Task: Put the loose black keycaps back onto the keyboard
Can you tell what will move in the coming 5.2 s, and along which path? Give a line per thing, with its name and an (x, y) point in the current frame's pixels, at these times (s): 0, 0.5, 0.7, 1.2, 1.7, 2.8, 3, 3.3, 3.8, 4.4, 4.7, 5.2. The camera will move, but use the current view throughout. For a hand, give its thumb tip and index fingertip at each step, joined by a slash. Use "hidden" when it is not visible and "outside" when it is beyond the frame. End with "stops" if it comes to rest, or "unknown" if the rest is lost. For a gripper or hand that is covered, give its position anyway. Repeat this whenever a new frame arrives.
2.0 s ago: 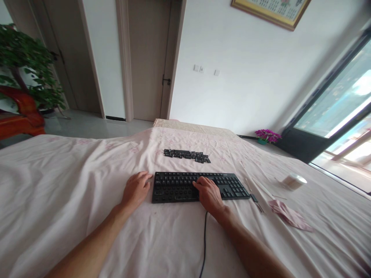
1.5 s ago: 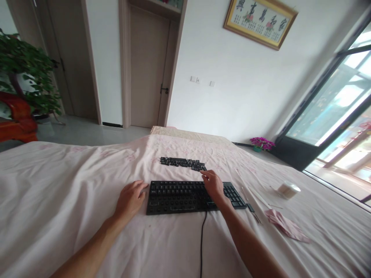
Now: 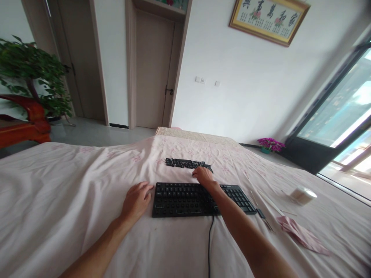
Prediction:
small black keycap: (194, 175) (199, 182) (201, 192) (201, 196) (200, 194) (200, 194) (200, 194) (200, 194) (200, 194) (200, 194) (200, 194) hidden
small black keycap: (202, 171) (202, 171) (202, 171) (202, 171) (202, 171) (202, 171) (202, 171) (202, 170) (196, 176) (196, 176) (203, 176) (205, 195)
right hand: (195, 176)/(194, 176) (199, 179)/(196, 177) (202, 190)/(199, 188) (201, 195)/(200, 198) (205, 199)/(198, 194) (206, 172)/(203, 170) (204, 170)/(201, 171) (203, 170)/(201, 173) (197, 175)/(195, 175) (197, 176)/(195, 176) (204, 177)/(202, 175) (207, 195)/(202, 193)

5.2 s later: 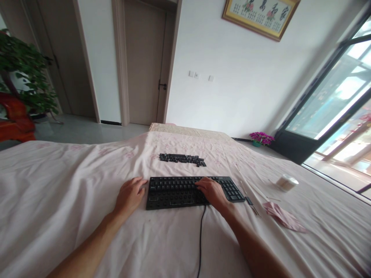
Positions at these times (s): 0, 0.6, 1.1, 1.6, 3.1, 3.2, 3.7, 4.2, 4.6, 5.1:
right hand: (200, 186)/(195, 185) (200, 186)/(195, 184) (200, 187)/(196, 186) (202, 192)/(196, 186) (202, 189)/(200, 191) (201, 189)/(200, 191) (200, 190)/(199, 192) (198, 192)/(197, 195) (201, 191)/(199, 193) (206, 181)/(202, 180)

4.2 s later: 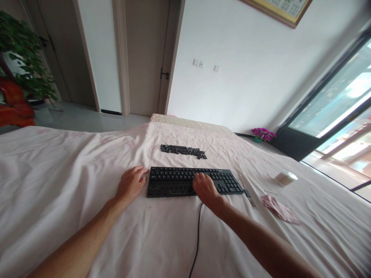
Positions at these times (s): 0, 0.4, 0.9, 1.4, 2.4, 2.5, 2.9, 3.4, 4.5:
small black keycap: (199, 158) (199, 158) (199, 158) (199, 158) (194, 162) (195, 162) (204, 175) (202, 178) (202, 178)
right hand: (199, 183)/(197, 185) (202, 182)/(200, 184) (207, 173)/(203, 172) (202, 156)/(200, 157) (195, 162)/(194, 162) (195, 162)/(194, 161) (205, 173)/(202, 171) (203, 177)/(200, 175) (208, 181)/(200, 177)

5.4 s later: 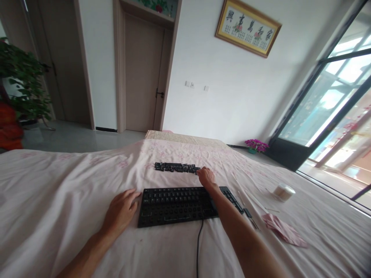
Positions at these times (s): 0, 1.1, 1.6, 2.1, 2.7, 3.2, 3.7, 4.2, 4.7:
small black keycap: (197, 173) (193, 180) (192, 177) (202, 196) stops
right hand: (199, 172)/(198, 175) (193, 179)/(193, 178) (193, 178)/(192, 176) (203, 196)/(201, 194) (202, 198)/(200, 199) (206, 201)/(200, 199) (209, 199)/(200, 196) (204, 176)/(201, 170) (201, 176)/(199, 173)

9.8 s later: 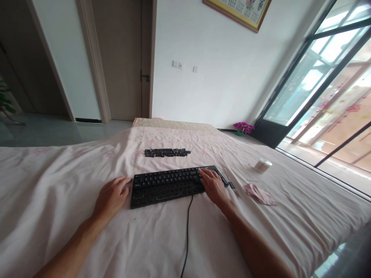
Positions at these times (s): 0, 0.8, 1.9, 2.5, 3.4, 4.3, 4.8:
wide black keycap: (147, 155) (147, 155) (147, 155) (147, 155) (147, 155) (146, 155) (144, 164)
right hand: (203, 180)/(198, 170) (200, 179)/(199, 172) (199, 181)/(198, 175) (200, 180)/(197, 175) (162, 163)/(158, 160) (148, 154)/(147, 156) (145, 162)/(144, 162)

